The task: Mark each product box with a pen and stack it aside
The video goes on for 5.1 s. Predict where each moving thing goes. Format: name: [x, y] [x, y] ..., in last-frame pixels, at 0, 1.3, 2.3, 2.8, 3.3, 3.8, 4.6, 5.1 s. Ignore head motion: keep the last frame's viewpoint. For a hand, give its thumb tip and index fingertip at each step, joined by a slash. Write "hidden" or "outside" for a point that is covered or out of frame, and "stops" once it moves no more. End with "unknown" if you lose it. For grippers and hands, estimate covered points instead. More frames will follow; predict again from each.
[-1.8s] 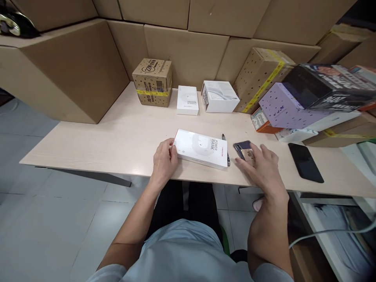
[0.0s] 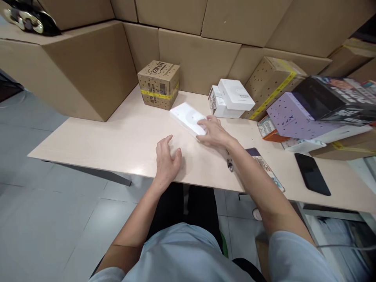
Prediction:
white power bank box: [191, 119] [202, 146] [202, 145] [207, 151] [204, 149] stops
black and clear pen: [230, 162] [230, 162] [230, 162] [230, 162] [230, 162] [235, 152] [260, 153] [238, 147]
left hand: [178, 149]/[172, 136] [176, 146]/[171, 130] [177, 147]/[171, 130] [173, 150]/[168, 134] [171, 147]/[177, 144] [180, 154]/[188, 151] [192, 161]/[200, 158] [193, 161]/[200, 158]
right hand: [198, 138]/[197, 124] [218, 160]/[232, 139] [221, 160]/[233, 141] [237, 154]/[237, 141] [227, 161]/[227, 157] [230, 156]/[227, 151] [238, 143]/[241, 146] [212, 145]/[210, 149]

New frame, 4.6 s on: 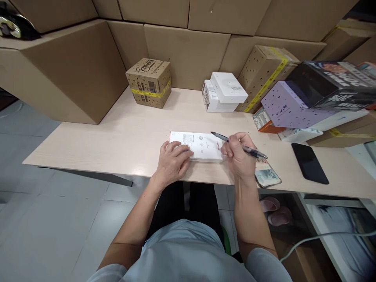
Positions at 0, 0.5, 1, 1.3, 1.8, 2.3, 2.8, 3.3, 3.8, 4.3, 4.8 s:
white power bank box: [197, 146] [197, 146] [197, 146] [197, 146] [194, 143] [193, 135] stops
black and clear pen: [239, 146] [222, 141] [220, 142] [221, 142] [227, 152] stops
phone with banknote-patterned case: [264, 169] [264, 169] [264, 169] [264, 169] [264, 169] [253, 158] [266, 162] [196, 176] [195, 173] [197, 171] [261, 156]
left hand: [186, 158]/[194, 155] [187, 158]/[194, 155] [187, 158]/[194, 154] [187, 158]/[193, 154] [180, 155]/[188, 151] [179, 154]/[187, 150] [179, 154]/[188, 149] [178, 156]/[191, 152] [178, 156]/[192, 152] [181, 156]/[189, 153] [180, 154]/[188, 149]
right hand: [229, 137]/[232, 140] [204, 141]/[203, 145] [203, 143]/[201, 147] [204, 141]/[202, 145] [232, 150]/[224, 140] [242, 160]/[260, 148] [261, 160]/[266, 148] [207, 160]/[182, 161] [207, 157]/[182, 157] [209, 156]/[184, 156] [253, 161]/[261, 150]

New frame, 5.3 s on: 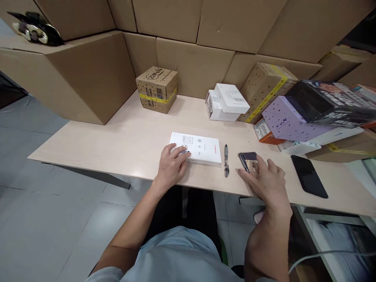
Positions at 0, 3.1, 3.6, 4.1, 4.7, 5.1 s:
brown dotted carton with yellow tape: [157, 89] [203, 144] [201, 142] [207, 144] [205, 135] [205, 134]
phone with banknote-patterned case: [251, 166] [269, 178] stops
left hand: [182, 158]/[190, 155] [174, 140]/[170, 125] [181, 145]/[172, 126] [185, 154]/[183, 138] [189, 146]/[185, 127] [189, 141]/[187, 128]
right hand: [239, 168]/[254, 156] [201, 176]/[237, 154] [228, 150]/[222, 137] [238, 152]/[216, 150] [225, 158]/[223, 152] [233, 154]/[225, 151]

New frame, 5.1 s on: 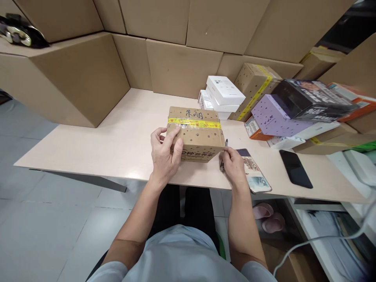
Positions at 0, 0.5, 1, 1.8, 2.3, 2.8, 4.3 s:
black and clear pen: [224, 155] [229, 158] [236, 158] [279, 143] [247, 120] [239, 123] [216, 154]
phone with banknote-patterned case: [254, 171] [254, 171] [254, 171] [254, 171] [254, 171] [254, 171] [245, 165]
left hand: [180, 141]/[178, 128] [181, 151]/[167, 128] [176, 144]/[169, 128] [197, 156]/[205, 143] [199, 154]/[205, 144] [200, 154]/[204, 144] [193, 149]/[198, 138]
right hand: [225, 152]/[218, 150] [218, 151]/[220, 151] [229, 148]/[229, 147] [268, 130]/[266, 136] [217, 121]/[216, 127] [211, 128]/[210, 134] [237, 174]/[254, 162]

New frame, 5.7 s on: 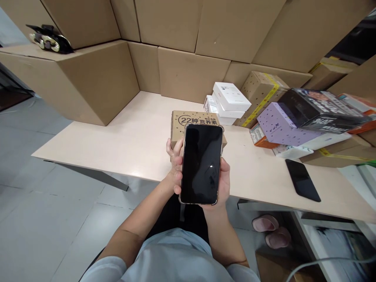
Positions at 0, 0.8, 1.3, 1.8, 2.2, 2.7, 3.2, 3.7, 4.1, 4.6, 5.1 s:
white power bank box: [232, 96] [232, 96] [232, 96] [232, 96] [232, 96] [232, 96] [231, 96] [201, 152] [196, 155] [201, 156] [201, 156]
brown dotted carton with yellow tape: [196, 127] [196, 127] [191, 132] [181, 124] [140, 103] [134, 97] stops
black and clear pen: [219, 156] [219, 156] [219, 156] [219, 156] [219, 156] [219, 156] [219, 156] [219, 156] [219, 156] [219, 157] [241, 144]
phone with banknote-patterned case: [201, 164] [202, 163] [266, 164] [252, 165] [252, 165] [259, 170] stops
right hand: [220, 155]/[183, 148] [220, 153]/[189, 149] [263, 167]/[264, 156] [246, 167]/[257, 163] [246, 166]/[253, 164] [237, 140]/[255, 127] [226, 109]/[246, 97] [194, 173]/[213, 161] [211, 169]/[214, 162] [223, 159]/[218, 158] [230, 138]/[228, 138]

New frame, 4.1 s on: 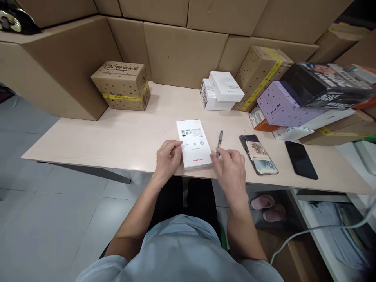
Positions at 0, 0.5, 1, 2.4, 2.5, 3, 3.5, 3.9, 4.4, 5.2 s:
black and clear pen: [219, 144] [218, 144] [241, 129] [229, 126] [223, 131] [218, 137] stops
phone with banknote-patterned case: [258, 154] [258, 154] [258, 154] [258, 154] [258, 154] [258, 154] [258, 154] [252, 148] [252, 147] [268, 150]
left hand: [178, 147]/[183, 145] [184, 148]/[189, 146] [194, 147]/[197, 149] [199, 150]/[203, 151] [199, 154]/[203, 154] [210, 177]/[211, 168] [187, 164]/[193, 162] [203, 164]/[194, 154] [201, 162]/[194, 151] [200, 161]/[193, 149]
right hand: [211, 157]/[214, 150] [222, 146]/[217, 145] [229, 123]/[226, 123] [219, 124]/[215, 120] [220, 131]/[215, 122] [220, 135]/[213, 128] [234, 133]/[229, 122] [244, 154]/[257, 147] [246, 150]/[255, 146] [268, 148]/[267, 140]

